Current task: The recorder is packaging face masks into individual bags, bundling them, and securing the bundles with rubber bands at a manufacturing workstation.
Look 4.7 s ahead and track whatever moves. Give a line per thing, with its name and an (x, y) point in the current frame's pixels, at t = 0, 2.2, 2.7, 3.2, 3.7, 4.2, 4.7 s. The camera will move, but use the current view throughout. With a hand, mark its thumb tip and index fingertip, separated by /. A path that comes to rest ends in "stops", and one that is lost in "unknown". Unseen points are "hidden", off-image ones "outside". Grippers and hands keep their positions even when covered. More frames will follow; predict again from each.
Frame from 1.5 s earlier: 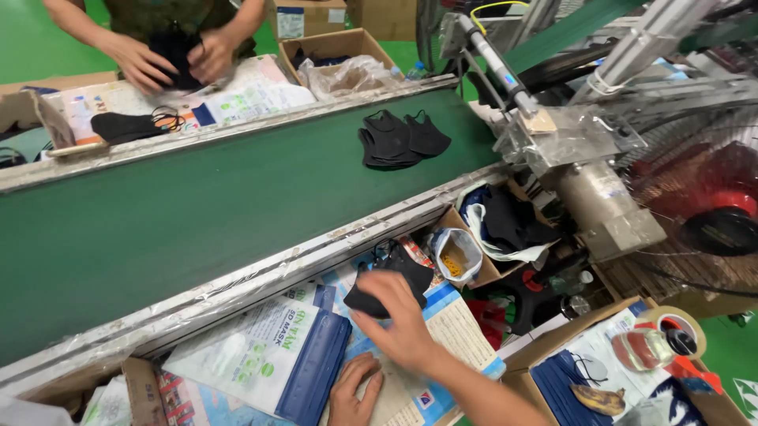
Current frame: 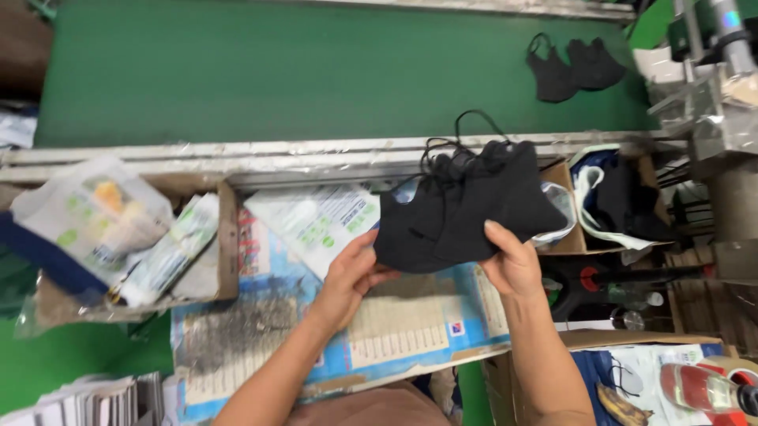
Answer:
stack of black masks: (474, 213) (410, 315) (403, 339) (395, 364) (438, 271) (432, 279) (397, 287)
fanned bunch of black masks: (426, 231) (465, 214) stops
white and blue mask pouch: (326, 225) (326, 225) (326, 225) (326, 225) (331, 226) (335, 229) (355, 223)
left hand: (370, 252)/(386, 230) (374, 335)/(379, 324) unknown

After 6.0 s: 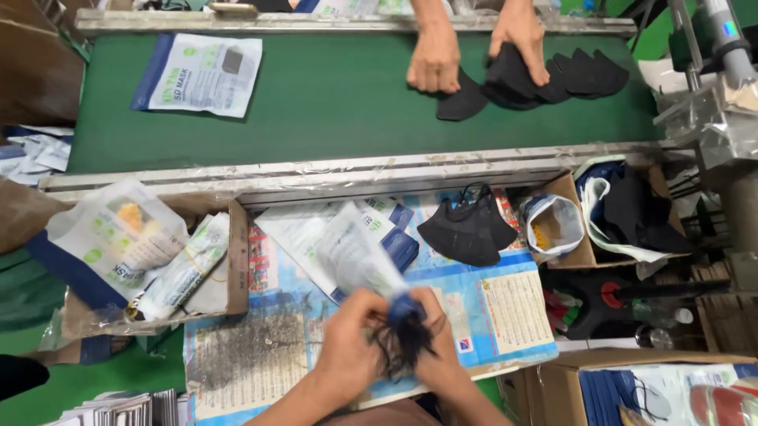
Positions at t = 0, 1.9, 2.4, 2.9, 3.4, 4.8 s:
white and blue mask pouch: (365, 260) hidden hidden hidden (94, 117) hidden
right hand: (394, 335)/(393, 310) (604, 297)/(604, 288) (593, 267)/(601, 250) (521, 244)/(534, 225) (328, 176)/(330, 146) (641, 279)/(643, 263)

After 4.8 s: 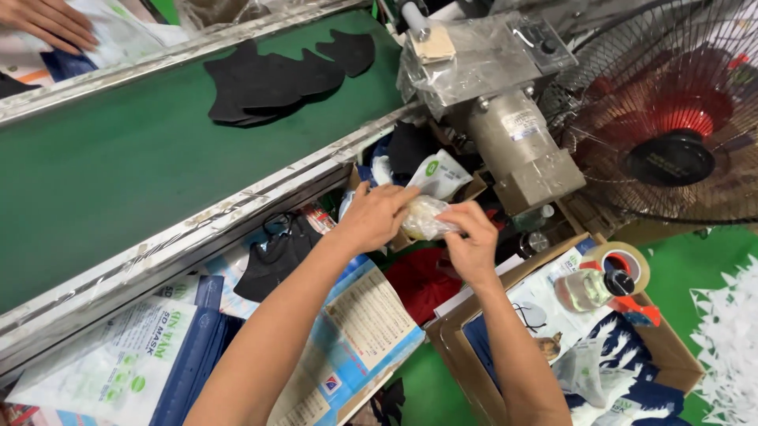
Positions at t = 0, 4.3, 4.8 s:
clear plastic bag with yellow item: (426, 218) (324, 417) (406, 218)
right hand: (450, 232)/(442, 218) outside/(329, 379) (435, 196)/(428, 187)

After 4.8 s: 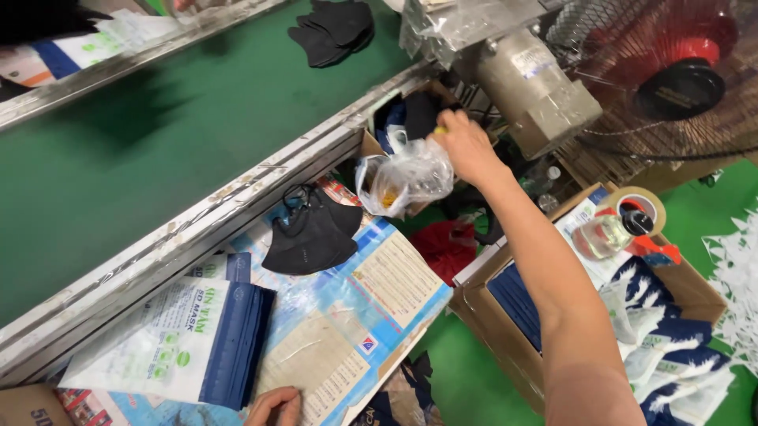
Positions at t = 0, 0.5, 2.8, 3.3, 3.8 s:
clear plastic bag with yellow item: (409, 174) (430, 139) (426, 164) (415, 164) (431, 171)
right hand: (435, 148)/(427, 141) (448, 116)/(440, 104) (439, 148)/(446, 152) (431, 174)/(429, 141) (425, 179)/(443, 141)

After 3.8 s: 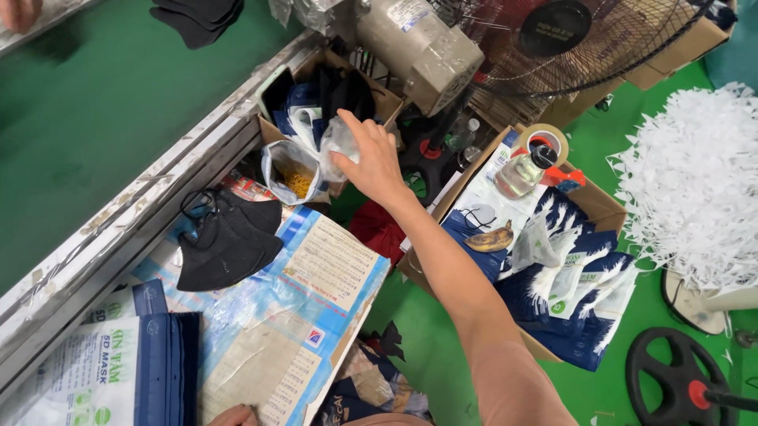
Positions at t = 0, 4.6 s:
clear plastic bag with yellow item: (338, 148) (310, 169)
tape roll in orange dispenser: (547, 154) (528, 153)
right hand: (333, 157)/(342, 113) (518, 181)/(529, 166)

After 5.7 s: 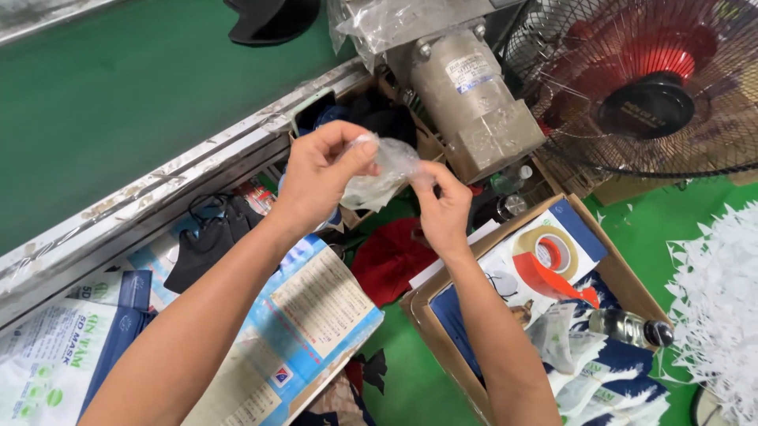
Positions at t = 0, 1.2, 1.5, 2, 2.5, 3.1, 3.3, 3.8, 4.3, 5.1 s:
clear plastic bag with yellow item: (381, 172) (416, 272) (408, 305) (343, 301) (310, 335) (339, 354) (421, 346) (507, 302) (609, 253) (592, 229)
left hand: (370, 144)/(375, 146) (389, 314)/(398, 287) (349, 326)/(354, 314) (262, 325)/(268, 317) (247, 320)/(266, 316) (288, 350)/(301, 353) (374, 325)/(390, 329) (530, 272)/(536, 281) (437, 304)/(436, 296) (409, 318)/(411, 314)
right hand: (411, 176)/(410, 168) (407, 270)/(418, 252) (383, 289)/(399, 263) (383, 276)/(384, 261) (291, 321)/(312, 273) (340, 374)/(352, 318) (417, 368)/(414, 311) (498, 317)/(498, 286) (631, 266)/(627, 263) (606, 230)/(619, 222)

